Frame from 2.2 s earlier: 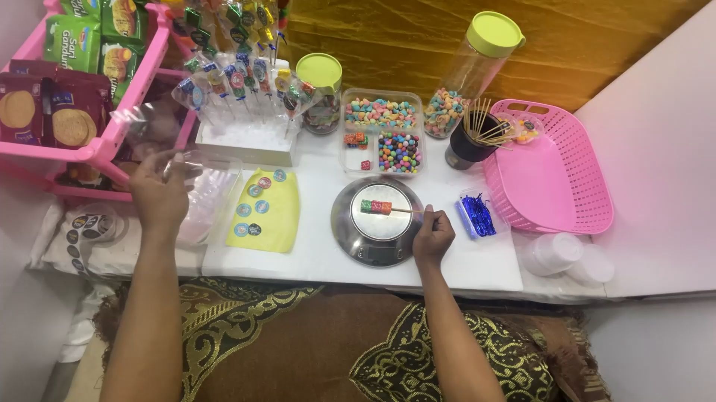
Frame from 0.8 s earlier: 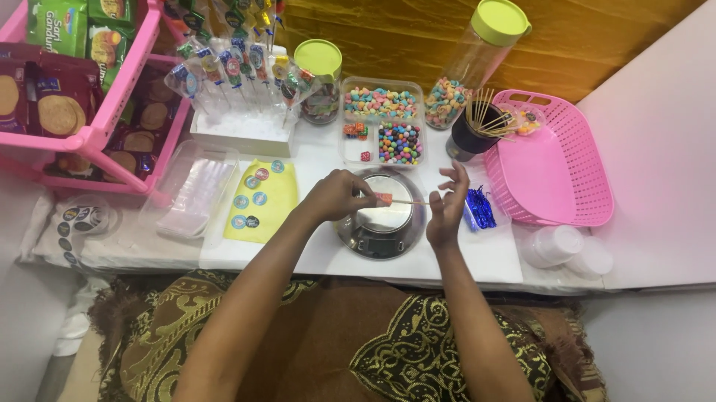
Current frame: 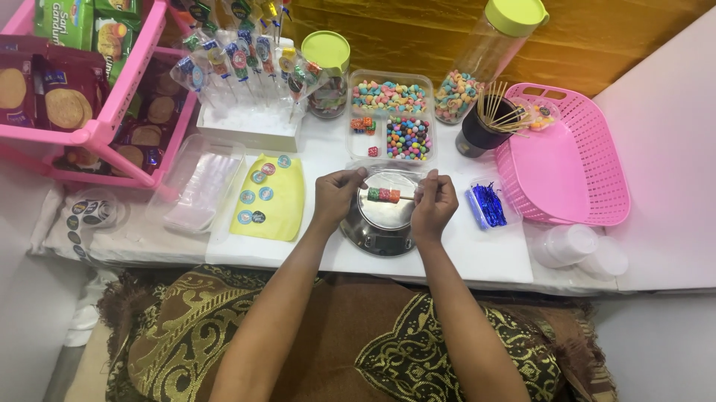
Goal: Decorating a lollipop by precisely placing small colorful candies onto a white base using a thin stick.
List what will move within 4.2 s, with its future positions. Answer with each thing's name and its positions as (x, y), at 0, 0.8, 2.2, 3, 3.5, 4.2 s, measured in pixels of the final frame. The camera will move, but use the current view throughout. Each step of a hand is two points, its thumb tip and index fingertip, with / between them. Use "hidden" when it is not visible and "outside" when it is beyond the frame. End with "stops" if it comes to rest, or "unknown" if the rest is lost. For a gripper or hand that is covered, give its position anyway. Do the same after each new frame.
small clear plastic bag: (388, 179) (373, 176) (369, 175) (369, 179) (373, 171) (373, 164)
left hand: (365, 171)/(365, 180) (375, 179)/(374, 180) (344, 168)/(352, 159) (348, 150)/(348, 146) (352, 144)/(357, 146) (348, 151)/(357, 154)
right hand: (435, 173)/(421, 185) (421, 191)/(420, 187) (374, 202)/(387, 182) (370, 205)/(379, 190) (381, 197)/(385, 185) (381, 196)/(398, 176)

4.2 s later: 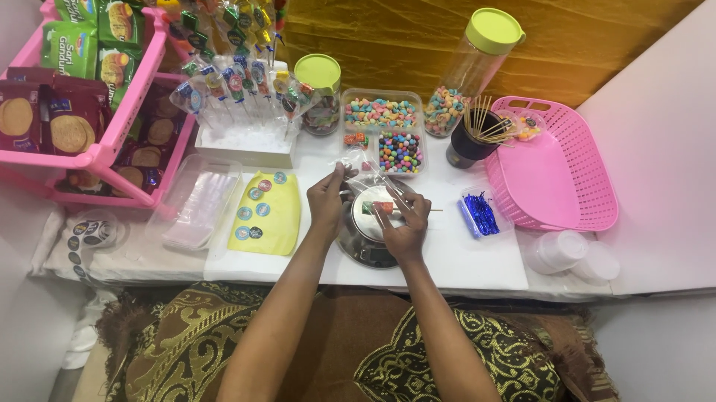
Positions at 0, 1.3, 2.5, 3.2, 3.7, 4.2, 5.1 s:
wooden skewer with gummy candies: (385, 208) (383, 207) (385, 212) (367, 202) (370, 196) (379, 197) (378, 189)
small clear plastic bag: (365, 176) (356, 192) (344, 199) (330, 183) (346, 177) (364, 183) (374, 184)
left hand: (340, 165)/(350, 168) (331, 169)/(323, 160) (325, 184)/(320, 174) (339, 181)/(341, 171) (367, 178)/(372, 169) (379, 186)/(385, 183) (374, 177)/(387, 179)
right hand: (374, 207)/(388, 187) (377, 205)/(380, 196) (389, 220)/(393, 209) (370, 211)/(376, 201) (383, 209)/(391, 205) (393, 218)/(403, 199) (384, 204)/(390, 199)

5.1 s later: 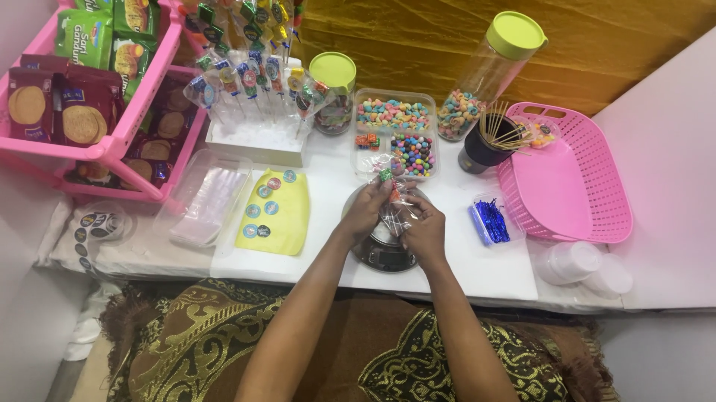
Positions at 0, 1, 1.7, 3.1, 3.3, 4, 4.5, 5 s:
wooden skewer with gummy candies: (392, 189) (393, 185) (385, 178) (401, 180) (402, 180) (397, 177) (375, 166) (387, 173)
small clear plastic bag: (388, 184) (392, 186) (385, 180) (400, 180) (401, 180) (397, 179) (379, 172) (388, 177)
left hand: (390, 177)/(401, 179) (396, 186)/(401, 177) (387, 182)/(389, 167) (404, 194)/(409, 196) (404, 193)/(406, 195) (405, 190)/(403, 198) (382, 172)/(389, 176) (400, 177)/(400, 200)
right hand: (397, 205)/(403, 200) (402, 205)/(403, 201) (383, 215)/(388, 207) (409, 198)/(413, 190) (408, 195)/(406, 194) (426, 205)/(406, 181) (411, 209)/(406, 203) (392, 203)/(405, 190)

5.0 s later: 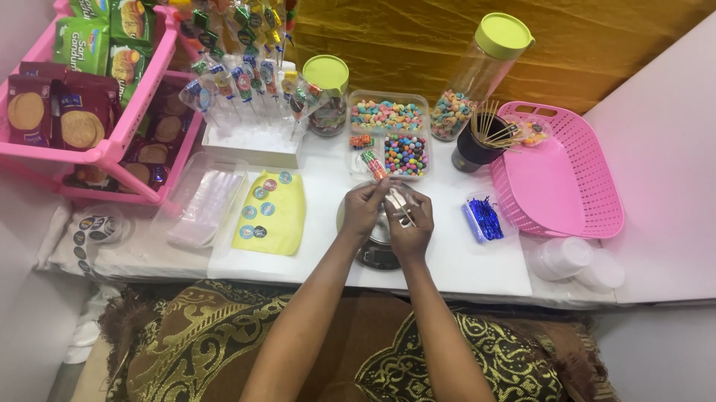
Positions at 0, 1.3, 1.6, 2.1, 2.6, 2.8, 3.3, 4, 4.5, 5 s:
right hand: (386, 202)/(398, 188) (392, 203)/(396, 200) (396, 200)/(396, 200) (391, 204)/(399, 206) (453, 200)/(453, 197) (497, 222)/(499, 219) (486, 221)/(485, 219) (499, 218)/(498, 212) (496, 221)/(493, 217) (497, 223)/(497, 221)

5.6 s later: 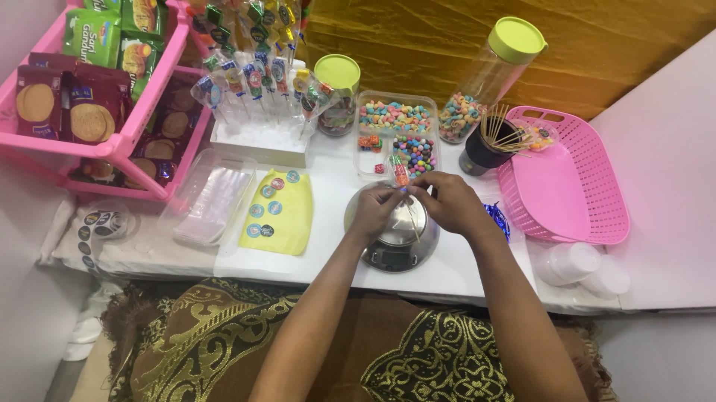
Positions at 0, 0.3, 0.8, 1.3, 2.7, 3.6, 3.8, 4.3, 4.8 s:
blue twist tie: (404, 191) (407, 190) (407, 186) (408, 188) (409, 187) (405, 182) (401, 176) (403, 182) (408, 182)
left hand: (407, 191)/(407, 196) (409, 193)/(409, 196) (404, 187)/(407, 195) (409, 188)/(412, 197) (411, 187)/(404, 188) (406, 184)/(407, 180) (405, 181)/(407, 179) (400, 184)/(403, 182) (404, 186)/(401, 182)
right hand: (416, 190)/(413, 185) (416, 191)/(409, 170) (419, 191)/(412, 172) (415, 190)/(421, 185) (414, 189)/(410, 192) (410, 186)/(408, 185) (410, 186)/(405, 187) (405, 188)/(400, 188) (409, 185)/(405, 185)

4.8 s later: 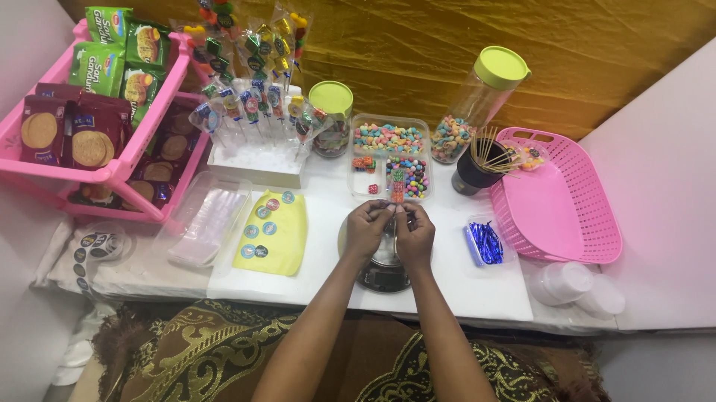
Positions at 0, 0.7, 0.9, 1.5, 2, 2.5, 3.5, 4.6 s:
right hand: (398, 208)/(394, 209) (400, 209)/(396, 209) (400, 210)/(397, 209) (399, 211)/(398, 210) (400, 210)/(395, 210) (402, 208)/(397, 210) (404, 207)/(399, 207) (394, 207)/(409, 187)

